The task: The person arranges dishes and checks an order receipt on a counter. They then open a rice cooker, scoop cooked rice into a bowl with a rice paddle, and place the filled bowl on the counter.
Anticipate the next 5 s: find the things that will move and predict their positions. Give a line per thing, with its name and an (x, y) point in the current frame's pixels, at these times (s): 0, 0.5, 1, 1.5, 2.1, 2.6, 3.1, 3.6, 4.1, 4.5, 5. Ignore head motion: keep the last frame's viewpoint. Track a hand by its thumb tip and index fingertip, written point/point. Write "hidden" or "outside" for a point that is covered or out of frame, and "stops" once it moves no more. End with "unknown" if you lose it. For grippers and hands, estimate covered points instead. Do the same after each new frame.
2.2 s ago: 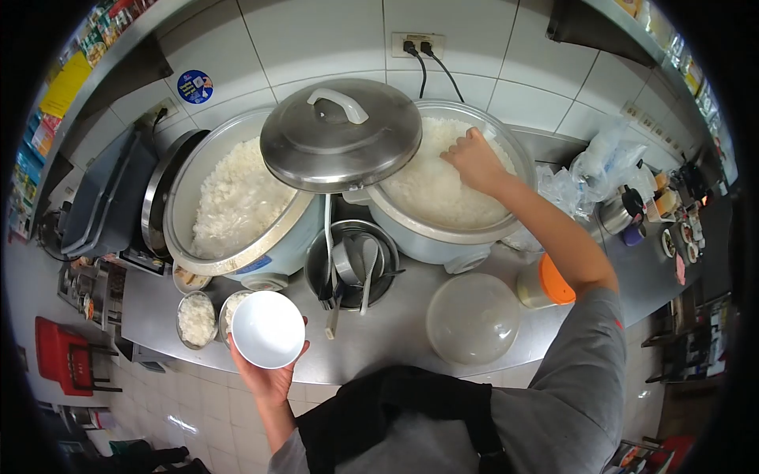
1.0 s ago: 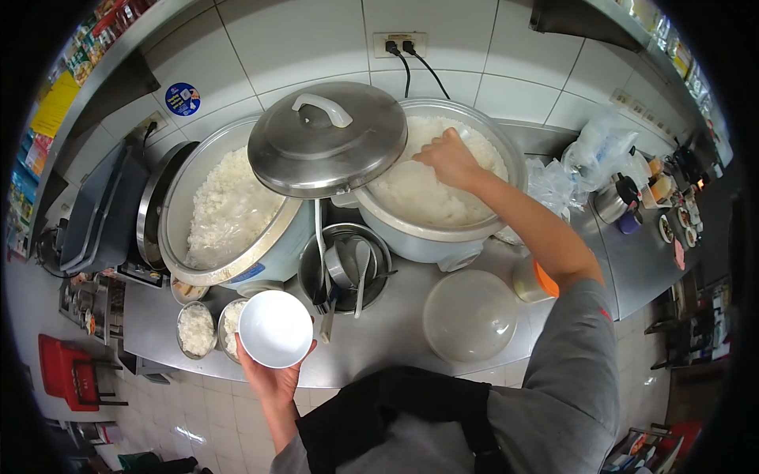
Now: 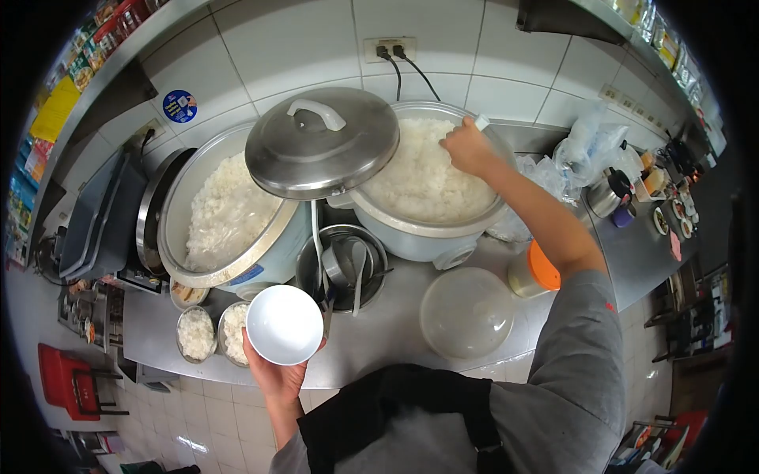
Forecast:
white round rice bowl: (285, 325) (272, 331) (271, 337) (309, 308) (346, 231) (404, 192) (397, 196) (370, 212) (357, 223) (360, 223) (393, 194)
white plastic rice paddle: (457, 145) (443, 151) (447, 192) (438, 168) (432, 192) (450, 141) (424, 175) (451, 146) (452, 174) (446, 195) (458, 149)
left hand: (239, 331)/(271, 302) (230, 338)/(260, 308) (228, 348)/(257, 316) (259, 314)/(298, 285) (305, 216)/(347, 211) (372, 171)/(403, 169) (358, 181)/(400, 173) (332, 204)/(376, 194) (319, 215)/(365, 202) (320, 214)/(367, 203) (358, 173)/(388, 174)
right hand: (458, 151)/(456, 153) (459, 159)/(440, 152) (457, 184)/(446, 184) (444, 169)/(433, 167) (442, 195)/(432, 188) (460, 151)/(451, 133) (444, 178)/(428, 166) (462, 140)/(452, 138) (458, 180)/(446, 181) (458, 198)/(446, 196) (467, 154)/(454, 145)

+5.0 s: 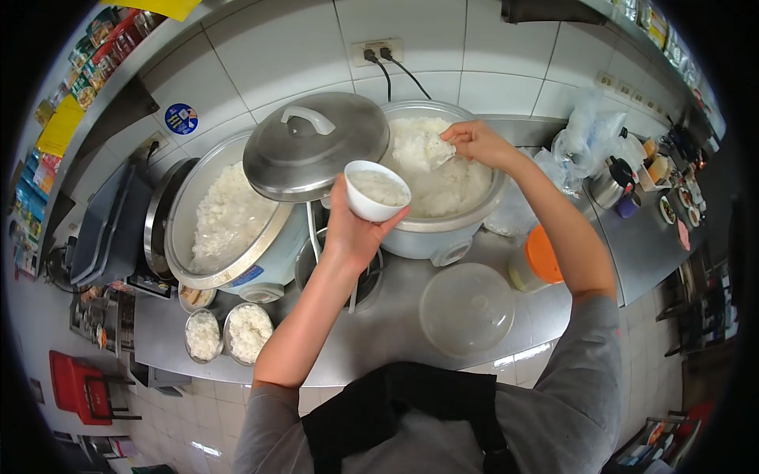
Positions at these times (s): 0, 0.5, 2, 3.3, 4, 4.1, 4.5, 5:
white round rice bowl: (377, 192) (392, 173) (382, 161) (366, 158) (363, 167) (366, 168) (384, 168) (397, 180)
white plastic rice paddle: (445, 145) (463, 178) (424, 127) (461, 165) (430, 198) (432, 199) (453, 140) (410, 161)
left hand: (341, 173)/(373, 173) (366, 158)/(402, 155) (342, 155)/(389, 149) (330, 162)/(367, 145) (328, 168)/(361, 154) (331, 167)/(364, 154) (351, 162)/(382, 155) (364, 161)/(397, 156)
right hand: (453, 149)/(441, 141) (427, 186)/(419, 154) (444, 143)/(435, 128) (474, 171)/(465, 158) (433, 197)/(424, 197) (436, 193)/(426, 192) (459, 143)/(454, 134) (442, 187)/(423, 168)

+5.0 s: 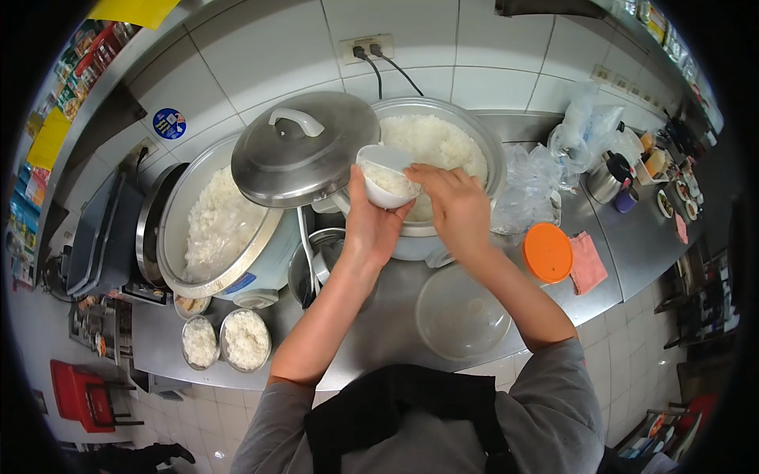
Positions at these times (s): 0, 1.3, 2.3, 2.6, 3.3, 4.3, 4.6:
white round rice bowl: (388, 184) (390, 177) (371, 171) (371, 177) (344, 190) (370, 194) (385, 189)
white plastic rice paddle: (401, 165) (403, 153) (437, 162) (414, 195) (432, 145) (439, 149) (402, 165)
left hand: (353, 166)/(388, 159) (349, 159)/(389, 155) (334, 181)/(373, 160) (330, 195)/(364, 165) (300, 198)/(335, 172) (330, 190)/(363, 176) (343, 179)/(379, 169)
right hand: (435, 190)/(414, 171) (440, 167)/(418, 159) (436, 187)/(446, 159) (403, 219)/(422, 183) (455, 152)/(437, 138) (448, 155)/(439, 144) (431, 192)/(415, 171)

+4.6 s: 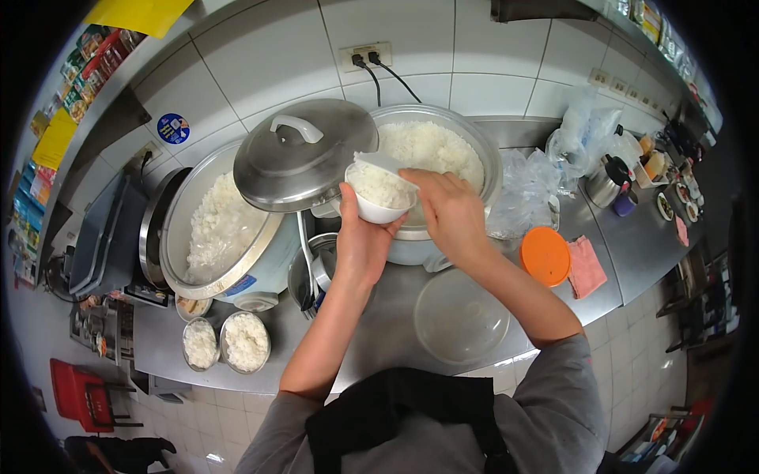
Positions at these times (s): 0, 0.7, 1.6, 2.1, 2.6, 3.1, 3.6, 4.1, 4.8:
white round rice bowl: (381, 193) (375, 187) (373, 189) (364, 183) (374, 191) (375, 189) (367, 186) (366, 194) (381, 204)
white plastic rice paddle: (396, 169) (403, 167) (408, 161) (408, 168) (394, 170) (399, 166) (400, 179) (406, 186) (406, 170)
left hand: (340, 183)/(375, 174) (331, 176)/(370, 167) (331, 179)/(371, 170) (325, 179)/(371, 166) (330, 183)/(372, 170) (329, 183)/(374, 170) (327, 185)/(364, 168) (322, 196)/(361, 175) (331, 195)/(379, 181)
right hand: (425, 196)/(409, 175) (436, 177)/(416, 163) (435, 175)/(420, 157) (434, 188)/(424, 171) (425, 180)/(409, 163) (424, 174)/(409, 156) (416, 205)/(412, 178) (410, 218)/(410, 188) (438, 195)/(419, 175)

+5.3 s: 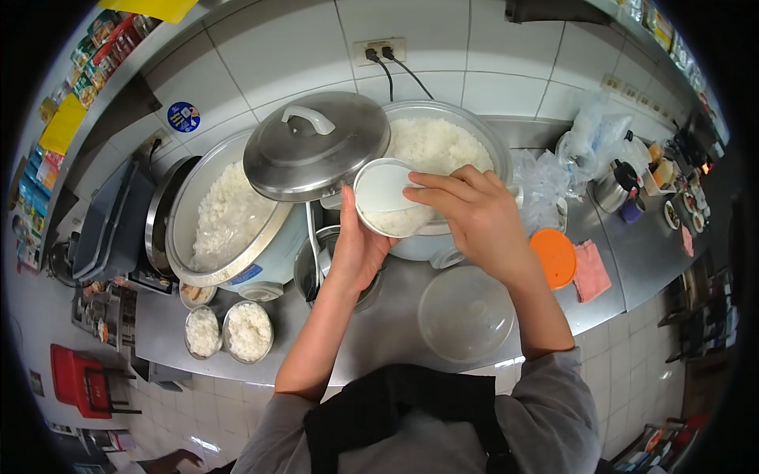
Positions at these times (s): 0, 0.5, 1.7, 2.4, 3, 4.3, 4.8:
white round rice bowl: (394, 201) (380, 196) (339, 208) (254, 337) (275, 323) (312, 353) (378, 343)
white plastic rice paddle: (401, 190) (447, 163) (381, 189) (354, 278) stops
steel rice cooker lid with white handle: (317, 146) (317, 146) (317, 146) (317, 146) (317, 146) (419, 156) (426, 149)
left hand: (340, 186)/(390, 175) (334, 192)/(377, 175) (294, 227)/(325, 192) (224, 353)/(241, 319) (240, 329)/(272, 298) (272, 363)/(306, 324) (345, 334)/(384, 318)
right hand: (448, 204)/(423, 190) (449, 194)/(447, 167) (377, 240)/(380, 205) (359, 277)/(361, 261) (475, 319)/(485, 297) (422, 132)/(438, 126) (477, 237)/(497, 199)

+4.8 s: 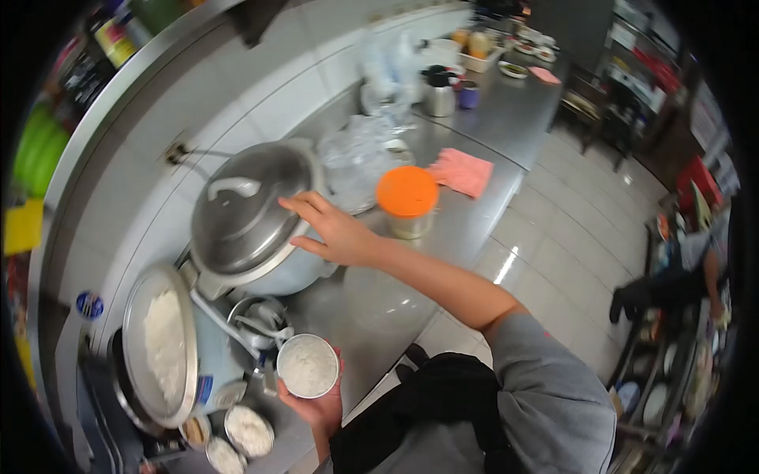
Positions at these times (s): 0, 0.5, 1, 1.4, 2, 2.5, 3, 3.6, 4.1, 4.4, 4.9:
white round rice bowl: (308, 366) (436, 288) (562, 198) (537, 157) (583, 108) (571, 88) (569, 65) (555, 57) stops
left hand: (277, 376)/(299, 345) (402, 282)/(432, 266) (547, 183)/(564, 190) (521, 146)/(530, 150) (572, 95)/(583, 105) (563, 81)/(568, 85) (557, 63)/(562, 66) (547, 53)/(546, 59) (543, 63)/(542, 65) (527, 68)/(521, 70) (519, 77)/(513, 80)
right hand: (297, 238)/(289, 200) (551, 360)/(552, 357) (555, 296)/(553, 302) (555, 257)/(555, 263) (597, 229)/(596, 232) (592, 89)/(575, 72) (577, 72)/(571, 54) (564, 61)/(552, 47) (560, 60)/(548, 47) stops

